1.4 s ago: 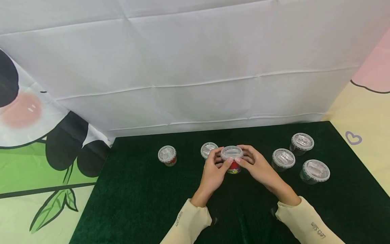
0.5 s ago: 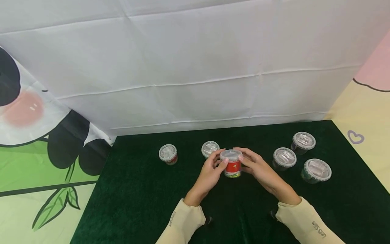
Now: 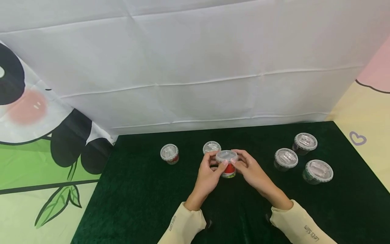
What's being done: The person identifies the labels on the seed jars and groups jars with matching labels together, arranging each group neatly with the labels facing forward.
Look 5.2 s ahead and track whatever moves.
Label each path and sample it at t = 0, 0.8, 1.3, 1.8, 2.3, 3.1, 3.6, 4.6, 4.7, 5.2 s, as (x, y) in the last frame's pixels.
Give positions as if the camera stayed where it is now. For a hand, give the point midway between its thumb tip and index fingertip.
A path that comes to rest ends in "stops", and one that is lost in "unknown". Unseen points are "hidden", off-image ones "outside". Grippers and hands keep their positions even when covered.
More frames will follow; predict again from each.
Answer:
red-label seed jar with clear lid: (227, 163) (225, 165) (225, 164) (225, 166) (221, 167) (187, 163) (169, 157) (149, 153) stops
left hand: (217, 156) (214, 155) (214, 157) (210, 156) (208, 158) (174, 157) (156, 153) (139, 150) stops
right hand: (227, 154) (226, 153) (225, 155) (224, 154) (219, 156) (185, 154) (166, 151) (148, 149) stops

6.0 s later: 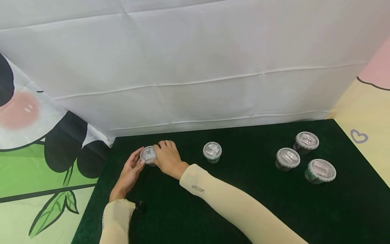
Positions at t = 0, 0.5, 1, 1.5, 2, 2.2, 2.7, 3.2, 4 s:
left hand: (140, 153) (139, 153) (139, 151) (134, 150) (143, 149) (153, 150) (181, 157) (197, 160) (219, 165)
right hand: (148, 152) (147, 153) (148, 151) (161, 147) (181, 150) (188, 152) (205, 155) (221, 158) (247, 161)

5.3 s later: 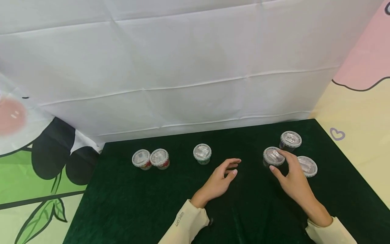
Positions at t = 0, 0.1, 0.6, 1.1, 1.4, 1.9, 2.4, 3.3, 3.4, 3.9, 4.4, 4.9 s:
purple-label seed jar with clear lid: (273, 158) (273, 158) (273, 158) (273, 158) (273, 158) (273, 158) (267, 159) (246, 165) (244, 166) (236, 171) (229, 172) (226, 174)
left hand: (233, 164) (235, 164) (242, 160) (249, 158) (253, 158) (260, 158) (253, 159) (234, 160) (233, 160) (227, 165) (219, 165) (217, 167)
right hand: (268, 158) (270, 158) (274, 159) (272, 159) (271, 158) (270, 157) (265, 158) (245, 161) (244, 162) (236, 166) (230, 167) (225, 168)

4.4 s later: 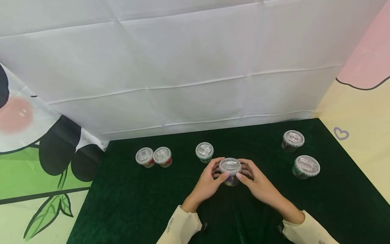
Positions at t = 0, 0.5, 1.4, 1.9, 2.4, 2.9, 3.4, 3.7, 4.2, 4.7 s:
purple-label seed jar with clear lid: (230, 171) (227, 172) (225, 176) (225, 177) (226, 177) (226, 178) (226, 179) (226, 180) (224, 181) (222, 179)
left hand: (221, 164) (219, 166) (214, 168) (215, 169) (215, 169) (216, 169) (216, 171) (213, 170) stops
right hand: (231, 166) (227, 166) (225, 167) (225, 169) (225, 169) (227, 168) (224, 169) (225, 168) (224, 169) (221, 171)

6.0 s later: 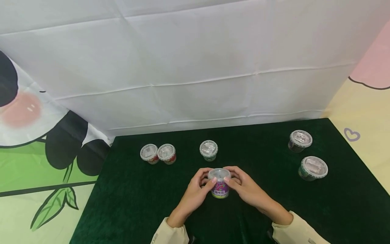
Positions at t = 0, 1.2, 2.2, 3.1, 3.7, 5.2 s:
purple-label seed jar with clear lid: (219, 182) (172, 183) (142, 187) (137, 188) stops
left hand: (209, 173) (161, 176) (132, 184) (128, 183) (133, 174) (195, 179)
right hand: (218, 172) (170, 175) (140, 183) (134, 185) (146, 177) (208, 167)

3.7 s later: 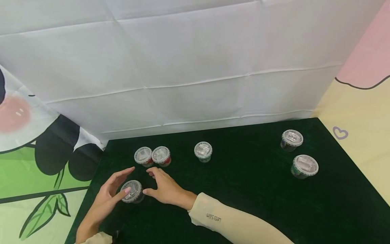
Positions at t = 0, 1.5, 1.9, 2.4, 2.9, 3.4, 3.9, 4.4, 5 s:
left hand: (127, 177) (190, 180) (201, 180) (210, 180) (223, 181) (234, 179) (243, 176) (257, 174) (268, 172)
right hand: (141, 180) (203, 168) (217, 168) (230, 168) (244, 169) (258, 165) (278, 159) (294, 157) (308, 158)

